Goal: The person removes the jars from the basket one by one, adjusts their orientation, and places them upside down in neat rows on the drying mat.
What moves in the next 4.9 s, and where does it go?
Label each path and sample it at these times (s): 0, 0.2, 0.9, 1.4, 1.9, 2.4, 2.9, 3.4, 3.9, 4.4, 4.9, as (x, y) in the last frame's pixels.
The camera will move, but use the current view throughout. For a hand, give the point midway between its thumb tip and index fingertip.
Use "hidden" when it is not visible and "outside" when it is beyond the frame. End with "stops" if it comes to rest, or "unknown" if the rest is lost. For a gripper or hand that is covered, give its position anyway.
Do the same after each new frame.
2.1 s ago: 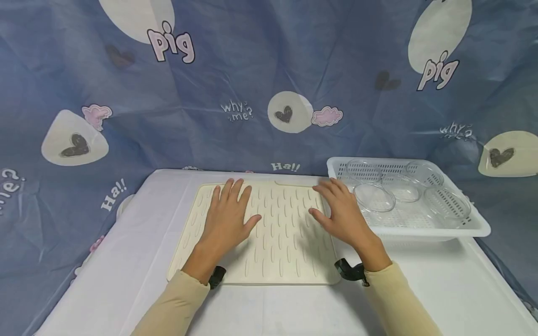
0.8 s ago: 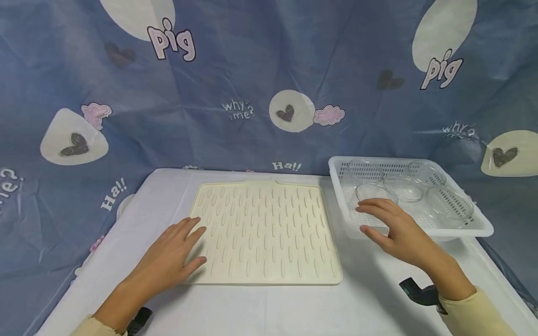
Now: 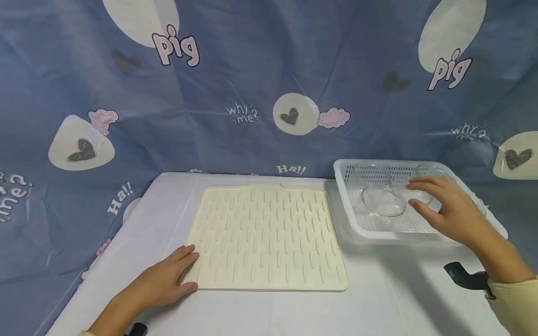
clear plastic jar: (379, 208) (379, 208) (378, 208) (375, 208) (374, 208) (380, 202) (384, 193) (387, 181) (370, 173) (336, 172) (305, 182)
right hand: (401, 197) (402, 195) (377, 202) (372, 202) (372, 201) (378, 195) (391, 180) (391, 168) (372, 158) (332, 159) (297, 172)

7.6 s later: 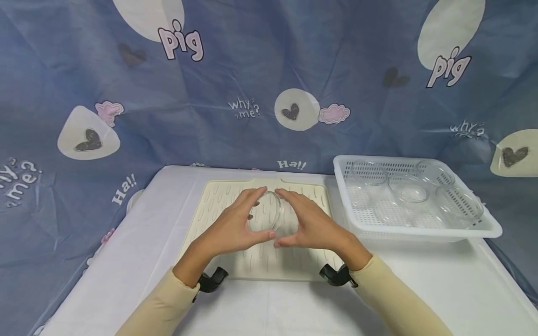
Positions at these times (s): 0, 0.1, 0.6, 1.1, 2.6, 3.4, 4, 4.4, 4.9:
clear plastic jar: (277, 214) (278, 215) (277, 217) (275, 219) (273, 213) (280, 211) (302, 198) (310, 193) (311, 188)
left hand: (266, 210) (268, 211) (267, 218) (264, 221) (246, 210) (236, 218) (197, 256) (192, 263) (194, 261)
right hand: (270, 216) (270, 216) (268, 220) (270, 221) (284, 216) (292, 212) (317, 197) (324, 187) (325, 181)

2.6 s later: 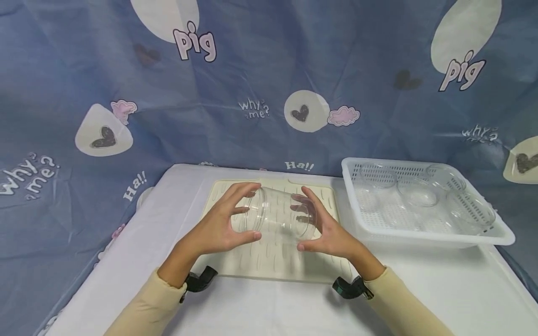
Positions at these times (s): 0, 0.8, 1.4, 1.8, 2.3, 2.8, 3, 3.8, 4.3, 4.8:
clear plastic jar: (282, 213) (289, 211) (311, 198) (319, 194) (320, 190) (322, 181) (323, 177) (319, 175) (316, 180) (316, 185)
left hand: (256, 210) (245, 217) (205, 253) (200, 260) (202, 258) unknown
right hand: (292, 216) (300, 213) (327, 198) (333, 189) (334, 182) (335, 173) (334, 170) (319, 166) (312, 170) (310, 175)

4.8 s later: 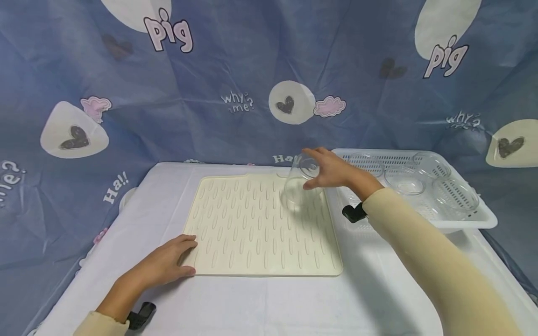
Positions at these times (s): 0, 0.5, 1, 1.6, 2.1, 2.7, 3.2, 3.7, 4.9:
right hand: (297, 169) (294, 170) (293, 170) (292, 170) (291, 170) (294, 164) (322, 151) (352, 159) (362, 163)

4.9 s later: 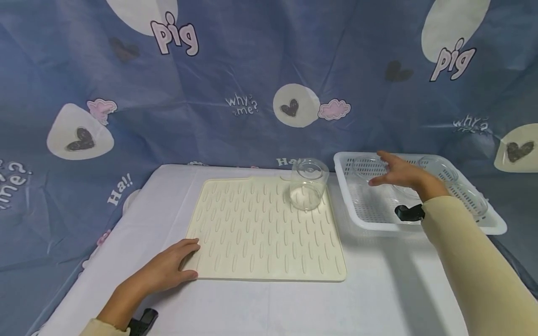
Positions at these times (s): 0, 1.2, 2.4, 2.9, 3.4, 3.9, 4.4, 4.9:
clear plastic jar: (366, 176) (365, 178) (389, 164) (387, 166) (383, 164) (373, 164) (362, 164) (330, 173)
right hand: (367, 167) (365, 169) (393, 152) (393, 156) (388, 153) (375, 155) (360, 156) (327, 167)

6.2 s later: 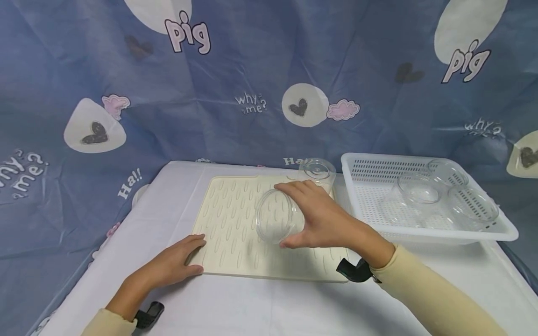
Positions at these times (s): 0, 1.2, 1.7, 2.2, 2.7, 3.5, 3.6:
clear plastic jar: (287, 217) (289, 224) (282, 225) (279, 230) stops
left hand: (200, 257) (215, 231) (261, 222) (268, 228) (264, 229) (255, 229) (252, 228)
right hand: (272, 215) (272, 224) (269, 227) (266, 233) (273, 233) (286, 233) (288, 234)

